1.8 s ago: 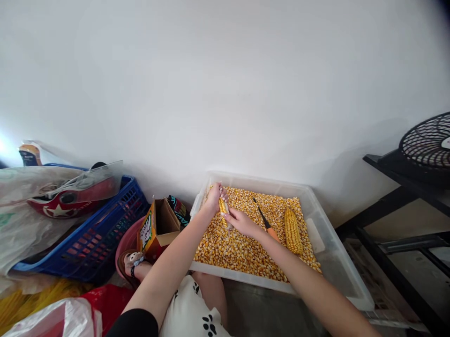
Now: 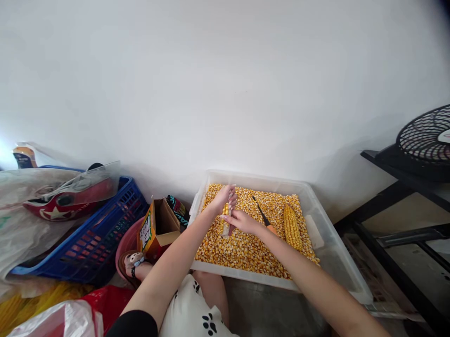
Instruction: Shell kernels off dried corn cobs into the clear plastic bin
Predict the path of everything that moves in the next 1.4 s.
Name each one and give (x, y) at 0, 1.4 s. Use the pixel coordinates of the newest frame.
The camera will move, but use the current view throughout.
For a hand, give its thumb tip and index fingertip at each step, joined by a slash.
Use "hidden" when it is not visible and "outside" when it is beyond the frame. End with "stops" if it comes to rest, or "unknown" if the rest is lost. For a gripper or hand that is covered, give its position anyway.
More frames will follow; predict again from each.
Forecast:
right hand: (223, 217)/(228, 223) (228, 209)/(227, 219)

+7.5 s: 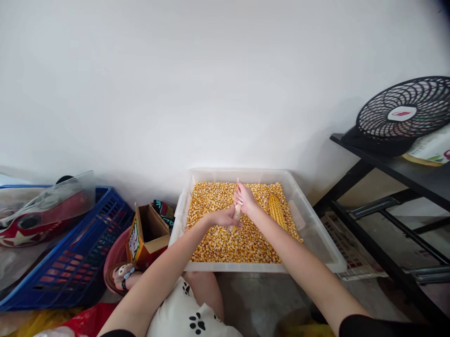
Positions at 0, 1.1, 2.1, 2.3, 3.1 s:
full yellow corn cob: (277, 212) (277, 212) (277, 212) (282, 221) hidden
left hand: (243, 227)/(245, 214) (241, 239)/(245, 219) unknown
right hand: (239, 177)/(242, 193) (244, 178)/(247, 193) (239, 188)/(237, 192) (261, 198)/(264, 195) (246, 183)/(244, 185)

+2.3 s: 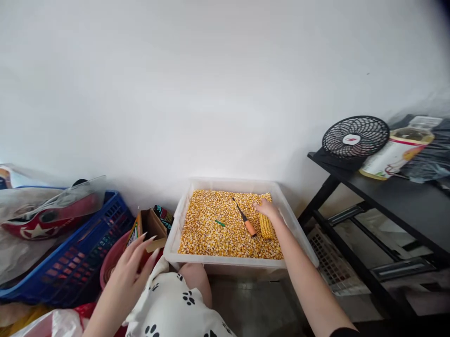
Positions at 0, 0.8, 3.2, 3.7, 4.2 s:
full yellow corn cob: (265, 223) hidden (208, 202) (209, 203) (211, 206)
small green-handled tool: (220, 223) hidden (223, 205) (223, 202) (220, 207)
right hand: (251, 205)/(254, 203) (236, 190)/(235, 192) (223, 207)/(225, 212) (217, 207)/(219, 213) (216, 210)/(221, 216)

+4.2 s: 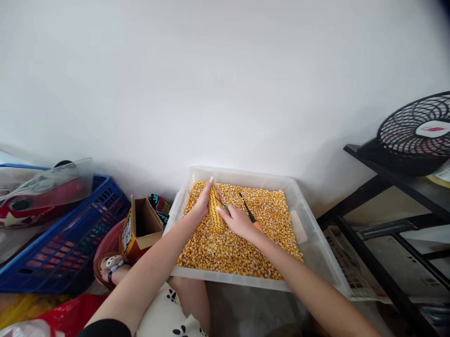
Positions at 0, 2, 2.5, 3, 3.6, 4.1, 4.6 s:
small green-handled tool: (226, 207) (229, 218) (229, 219) (227, 218) (224, 222) hidden hidden
right hand: (220, 210)/(225, 216) (224, 218)/(225, 222) (223, 218)/(225, 224) (224, 218)/(223, 220) (227, 223)/(227, 227) stops

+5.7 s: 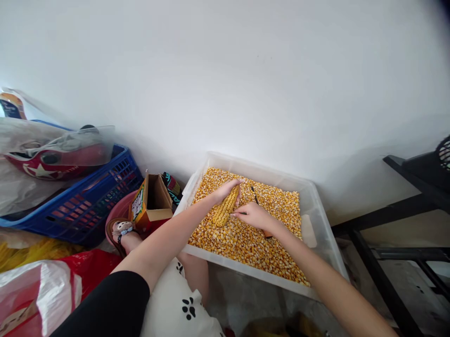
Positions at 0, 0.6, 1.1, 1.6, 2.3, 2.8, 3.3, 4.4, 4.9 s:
left hand: (242, 181)/(241, 194) (236, 178)/(237, 190) (239, 179)/(239, 191) (243, 181)/(241, 192) (249, 184)/(245, 198) (249, 184)/(244, 196) (251, 187)/(246, 199) (245, 182)/(241, 194) (245, 183)/(240, 195)

